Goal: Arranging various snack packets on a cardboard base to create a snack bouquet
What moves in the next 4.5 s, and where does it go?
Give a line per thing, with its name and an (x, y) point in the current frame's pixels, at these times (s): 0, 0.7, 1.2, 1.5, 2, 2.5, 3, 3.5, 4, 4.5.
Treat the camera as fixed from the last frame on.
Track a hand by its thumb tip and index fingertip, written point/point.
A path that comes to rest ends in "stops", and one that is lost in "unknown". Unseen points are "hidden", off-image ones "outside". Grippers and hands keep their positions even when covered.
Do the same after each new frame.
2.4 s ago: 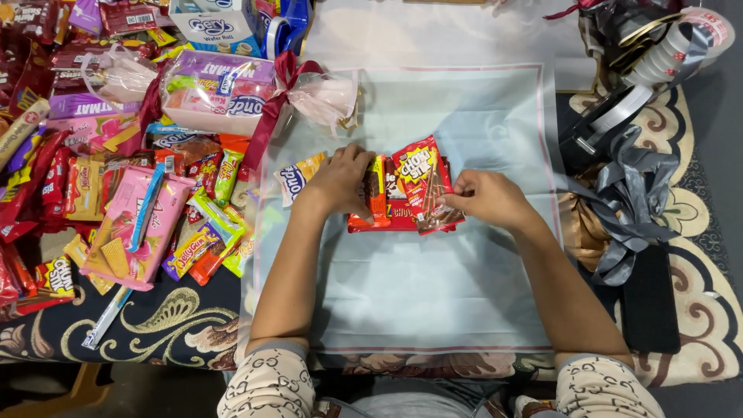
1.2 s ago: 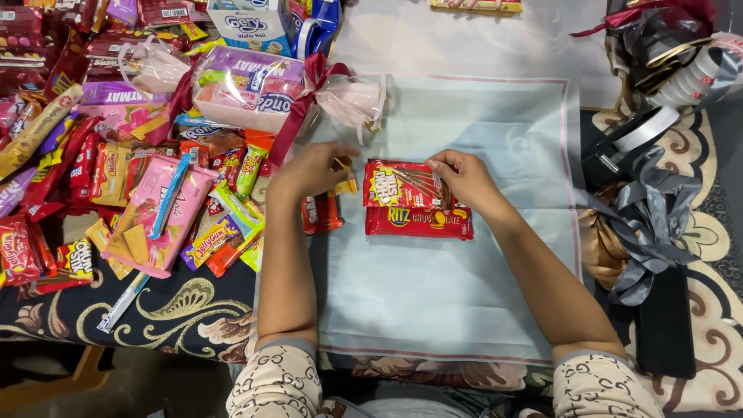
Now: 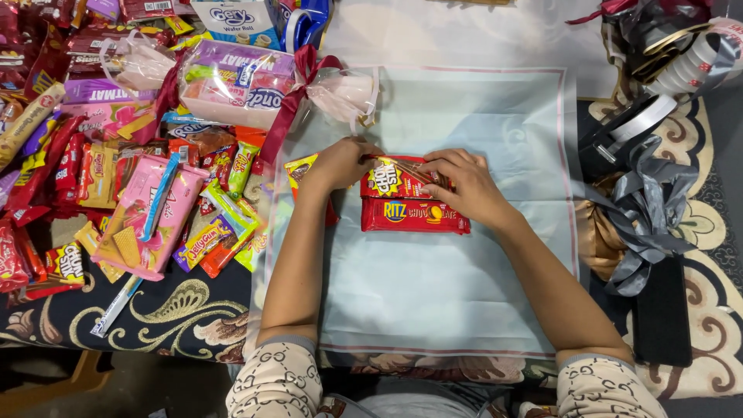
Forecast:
orange and yellow Snaps packet: (330, 209) (330, 209) (330, 209) (301, 205) (380, 211) (401, 216) stops
left hand: (377, 162)/(381, 155) (368, 159)/(376, 149) (331, 173)/(318, 151) (302, 178)/(293, 161) (363, 182)/(363, 176) (384, 178)/(397, 162) (390, 176)/(399, 170) (395, 176)/(399, 156) (391, 164)/(403, 159) (406, 223)/(421, 162)
right hand: (424, 189)/(421, 172) (413, 209)/(414, 199) (419, 218)/(421, 213) (437, 201)/(435, 200) (420, 219)/(425, 184) (427, 198)/(423, 195) (407, 227)/(404, 204) (402, 228)/(400, 207) (401, 229)/(404, 211) (461, 168)/(460, 162)

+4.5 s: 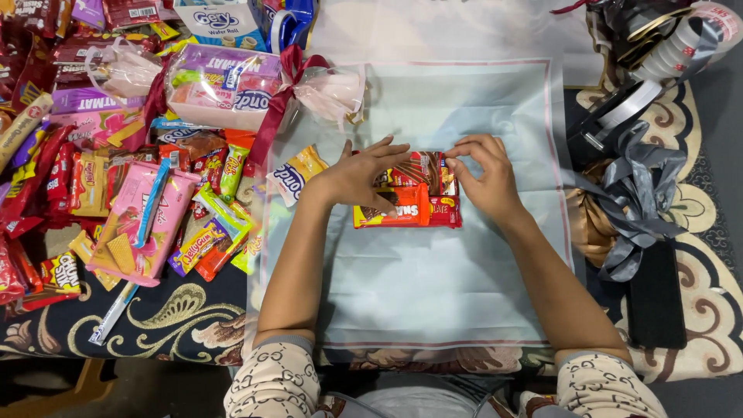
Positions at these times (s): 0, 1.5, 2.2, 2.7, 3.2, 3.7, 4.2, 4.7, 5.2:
yellow and white Ronde packet: (296, 174) (307, 177) (460, 151) (460, 163) (449, 170) stops
left hand: (399, 218)/(411, 157) (300, 178)/(304, 162) (410, 156)/(411, 121) (400, 211)/(414, 167) (401, 214)/(414, 170) (400, 213)/(420, 169) (400, 214)/(422, 159) (400, 214)/(416, 164) (402, 215)/(411, 160)
right hand: (451, 160)/(449, 155) (462, 157)/(461, 154) (471, 150)/(479, 135) (464, 168)/(468, 142) (451, 178)/(450, 164) (450, 164)/(448, 167) (451, 175)/(450, 165) (440, 181)/(448, 165) (431, 187)/(453, 159)

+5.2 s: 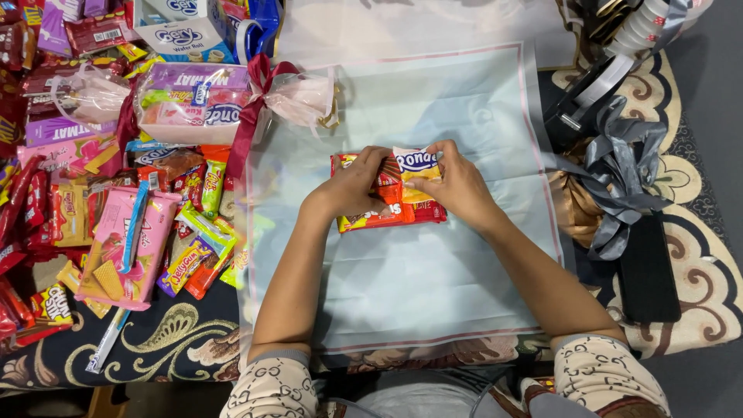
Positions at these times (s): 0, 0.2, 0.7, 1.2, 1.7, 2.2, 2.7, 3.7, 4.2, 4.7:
left hand: (387, 215)/(391, 159) (388, 215)/(390, 151) (384, 213)/(400, 168) (387, 214)/(389, 162) (388, 214)/(388, 162) (373, 218)/(380, 159) (375, 218)/(393, 173) (372, 217)/(393, 172) (371, 216)/(394, 172) (379, 213)/(390, 169)
right hand: (412, 185)/(431, 154) (410, 186)/(432, 155) (414, 182)/(433, 154) (403, 202)/(399, 152) (401, 204)/(401, 151) (402, 204)/(401, 152) (403, 205)/(400, 153) (417, 194)/(407, 155) (416, 192)/(406, 149) (425, 195)/(419, 150)

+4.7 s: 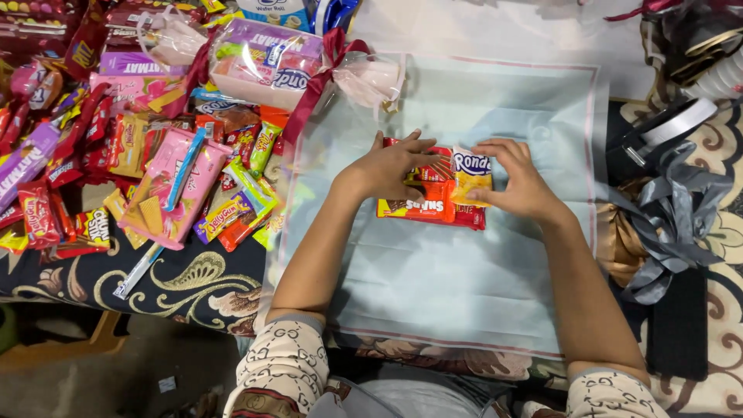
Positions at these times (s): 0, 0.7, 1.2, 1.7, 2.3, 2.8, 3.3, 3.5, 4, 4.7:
yellow and white Ronde packet: (471, 175) (465, 196) (469, 195) (466, 197) (469, 196) (470, 197) (473, 195) (476, 192) (381, 140) (242, 133)
left hand: (422, 202)/(442, 162) (414, 204)/(439, 166) (413, 204)/(438, 166) (415, 206)/(441, 167) (412, 206)/(438, 167) (378, 158)/(390, 132) (397, 166)/(394, 151) (449, 201)/(456, 154) (385, 144)/(393, 108) (244, 138)/(227, 132)
right hand: (469, 196)/(473, 149) (454, 227)/(459, 172) (456, 233)/(460, 170) (454, 226)/(458, 176) (458, 235)/(459, 175) (499, 193)/(501, 168) (481, 202)/(490, 182) (486, 191)/(494, 185) (494, 162)/(498, 160) (488, 156)/(493, 156)

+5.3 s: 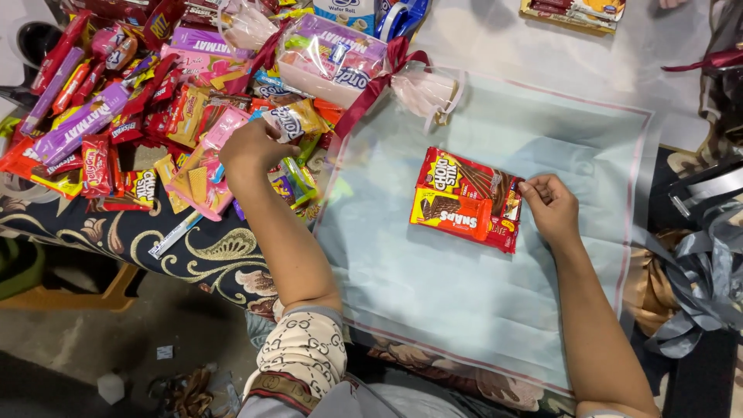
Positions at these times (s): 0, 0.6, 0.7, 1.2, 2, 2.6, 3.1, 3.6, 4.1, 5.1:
slim lime green candy packet: (298, 180) (298, 180) (298, 180) (479, 183) (552, 155) (524, 164) (523, 165) (523, 165) (520, 165) (513, 200)
left hand: (293, 153)/(276, 139) (308, 158)/(284, 125) (321, 149)/(313, 111) (479, 161)/(468, 153) (460, 232)/(474, 164) (467, 234)/(480, 163) (459, 173)/(466, 162) (460, 171)/(467, 161) (463, 223)/(478, 172) (453, 224)/(473, 171)
right hand: (519, 184)/(524, 186) (519, 183)/(523, 184) (521, 182)/(525, 183) (477, 224)/(499, 191) (543, 174)/(562, 167) (545, 196)/(533, 182) (455, 233)/(466, 206) (453, 234)/(464, 207) (539, 185)/(546, 169) (519, 203)/(526, 198)

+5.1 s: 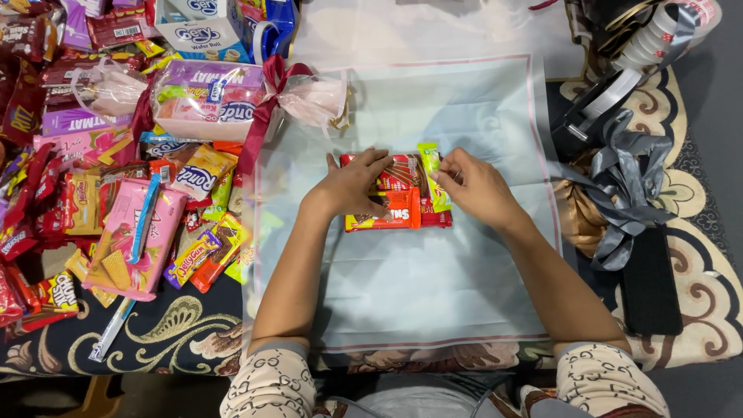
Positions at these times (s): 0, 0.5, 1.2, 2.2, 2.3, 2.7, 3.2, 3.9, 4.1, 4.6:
yellow and white Ronde packet: (203, 173) (203, 173) (203, 173) (203, 173) (203, 173) (203, 173) (214, 160) (225, 179) stops
left hand: (387, 218)/(390, 160) (389, 220)/(391, 162) (388, 220)/(391, 161) (278, 170)/(277, 170) (242, 176)/(243, 177) (176, 182)/(175, 173) (243, 185)/(216, 164) (311, 145)/(304, 142) (326, 148)/(324, 148) (330, 147)/(330, 146)
right hand: (438, 178)/(444, 171) (424, 194)/(432, 173) (437, 176)/(440, 174) (466, 138)/(470, 144) (465, 140)/(470, 146) (463, 140)/(469, 146) (460, 141)/(466, 147) stops

